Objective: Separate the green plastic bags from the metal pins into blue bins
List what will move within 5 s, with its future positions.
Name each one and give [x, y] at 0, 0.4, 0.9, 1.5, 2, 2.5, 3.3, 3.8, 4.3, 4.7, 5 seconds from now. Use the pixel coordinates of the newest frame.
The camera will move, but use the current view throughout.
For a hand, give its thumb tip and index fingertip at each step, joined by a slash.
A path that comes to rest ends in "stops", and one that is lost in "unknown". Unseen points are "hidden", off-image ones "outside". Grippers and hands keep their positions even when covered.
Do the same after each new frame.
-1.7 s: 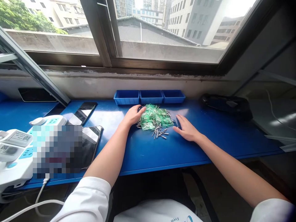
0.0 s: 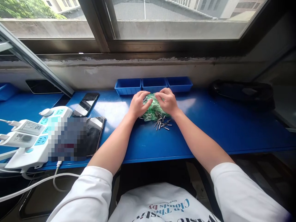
small green plastic bag: [152, 97] [153, 98] [152, 97] [154, 93] [149, 90] [150, 96] hidden hidden hidden hidden hidden
left hand: [152, 100]/[151, 94] [152, 98]/[152, 96] [146, 98]/[151, 97] [152, 99]/[149, 90] [147, 96]/[147, 92] [148, 99]/[149, 98] [124, 83]/[122, 83] [149, 100]/[147, 103] [149, 96]/[151, 97] [149, 97]/[150, 99] [151, 99]/[148, 89]
right hand: [155, 95]/[153, 97] [154, 97]/[153, 95] [155, 99]/[154, 99] [155, 96]/[157, 89] [157, 97]/[157, 94] [157, 100]/[155, 97] [153, 106]/[153, 100] [152, 107]/[153, 101] [159, 96]/[155, 97] [159, 95]/[155, 97] [157, 97]/[159, 89]

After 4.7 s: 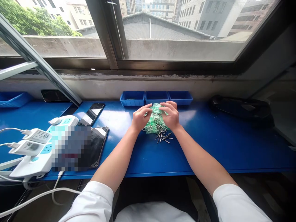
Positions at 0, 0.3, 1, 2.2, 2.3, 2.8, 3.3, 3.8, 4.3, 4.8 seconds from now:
left hand: [152, 111]/[153, 112] [154, 112]/[151, 103] [152, 112]/[151, 107] [140, 95]/[138, 94] [141, 95]/[138, 93] [150, 112]/[150, 111] [154, 116]/[155, 113] [153, 112]/[152, 108] [149, 113]/[153, 114] [151, 109]/[151, 108]
right hand: [161, 109]/[157, 110] [159, 111]/[161, 104] [159, 112]/[159, 108] [161, 111]/[160, 109] [161, 111]/[160, 110] [155, 123]/[156, 117] [155, 114]/[158, 112] [156, 112]/[158, 109] [157, 114]/[158, 113] [159, 110]/[159, 107]

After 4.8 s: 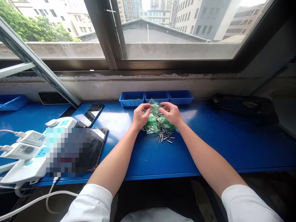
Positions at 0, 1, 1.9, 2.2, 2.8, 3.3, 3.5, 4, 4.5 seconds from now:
small green plastic bag: [154, 105] [129, 99] [129, 99] [129, 99] [129, 99] [129, 99] [129, 99] hidden hidden
small green plastic bag: hidden hidden [156, 112] [156, 109] [155, 110] [157, 107] [150, 100] [128, 98] [130, 98]
left hand: [151, 108]/[151, 107] [141, 107]/[141, 105] [150, 108]/[151, 110] [154, 109]/[153, 105] [152, 111]/[153, 111] [155, 111]/[155, 111] [151, 109]/[150, 102] [145, 105]/[134, 95] [145, 109]/[138, 101]
right hand: [159, 109]/[159, 106] [164, 111]/[162, 108] [159, 113]/[158, 108] [155, 112]/[158, 114] [158, 112]/[158, 108] [160, 107]/[160, 108] [162, 107]/[162, 108] stops

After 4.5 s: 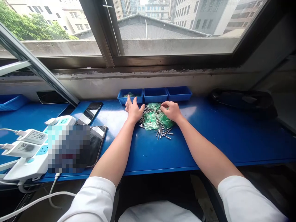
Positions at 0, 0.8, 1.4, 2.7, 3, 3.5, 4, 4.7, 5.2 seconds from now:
small green plastic bag: hidden [156, 108] [157, 103] [149, 98] [138, 96] [128, 89] [130, 95] stops
small green plastic bag: hidden hidden hidden hidden hidden hidden [164, 110] [166, 108] [167, 105]
left hand: [144, 106]/[137, 98] [152, 113]/[153, 106] [153, 107]/[152, 102] [146, 102]/[142, 97] [135, 99]/[133, 98] [136, 98]/[129, 91] [143, 104]/[144, 103] [148, 107]/[148, 107] [149, 106]/[149, 105]
right hand: [162, 108]/[161, 107] [158, 112]/[157, 103] [163, 100]/[161, 102] [162, 102]/[162, 102] [163, 103]/[162, 105] [162, 106]/[161, 107] [169, 103]/[166, 102] [164, 110]/[169, 108] [167, 100]/[170, 102]

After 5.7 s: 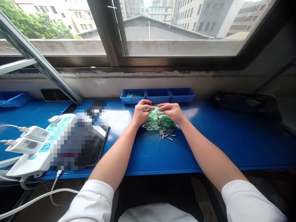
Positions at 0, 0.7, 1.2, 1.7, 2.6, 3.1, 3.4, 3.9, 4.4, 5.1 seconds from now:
small green plastic bag: [156, 109] [159, 102] [138, 88] [136, 95] [136, 95] [136, 95] [136, 95] hidden hidden hidden
small green plastic bag: hidden hidden [152, 117] [152, 117] [152, 117] [152, 116] [154, 110] [156, 109] [158, 104] [137, 91]
left hand: [153, 109]/[155, 108] [155, 109]/[157, 106] [146, 102]/[139, 92] unknown
right hand: [159, 113]/[159, 110] [160, 105]/[162, 104] [167, 103]/[166, 103] [167, 105]/[165, 105] [163, 114]/[162, 111] [162, 112]/[161, 111] [158, 114]/[156, 111] [160, 109]/[160, 109] [160, 107]/[162, 107] [163, 103]/[162, 106]

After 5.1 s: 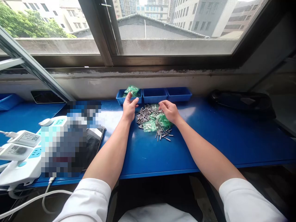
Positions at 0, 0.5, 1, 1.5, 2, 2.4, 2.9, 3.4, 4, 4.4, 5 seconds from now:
small green plastic bag: [132, 91] [128, 95] [128, 95] [128, 95] [128, 95] [128, 95] hidden hidden hidden hidden hidden
small green plastic bag: [150, 126] [150, 126] [153, 116] [157, 108] [156, 109] [155, 102] [133, 89] [127, 94] stops
small green plastic bag: hidden hidden hidden [166, 121] [166, 121] [166, 121] [166, 121] [166, 121] [165, 114] [158, 113] [157, 105]
left hand: [138, 98]/[132, 91] [138, 101]/[135, 96] [145, 102]/[146, 102] [153, 109]/[154, 108] [153, 110]/[154, 111] [152, 107]/[152, 102] [140, 101]/[136, 92] [144, 106]/[142, 98] [153, 111]/[152, 106] [154, 112]/[155, 111] [155, 112]/[153, 103]
right hand: [160, 103]/[159, 106] [150, 131]/[147, 118] [153, 114]/[153, 116] [158, 110]/[159, 107] [162, 109]/[159, 108] [158, 105]/[159, 100] [161, 105]/[161, 104] [163, 119]/[162, 113] [164, 118]/[168, 113] [159, 114]/[160, 111] [157, 111]/[158, 102]

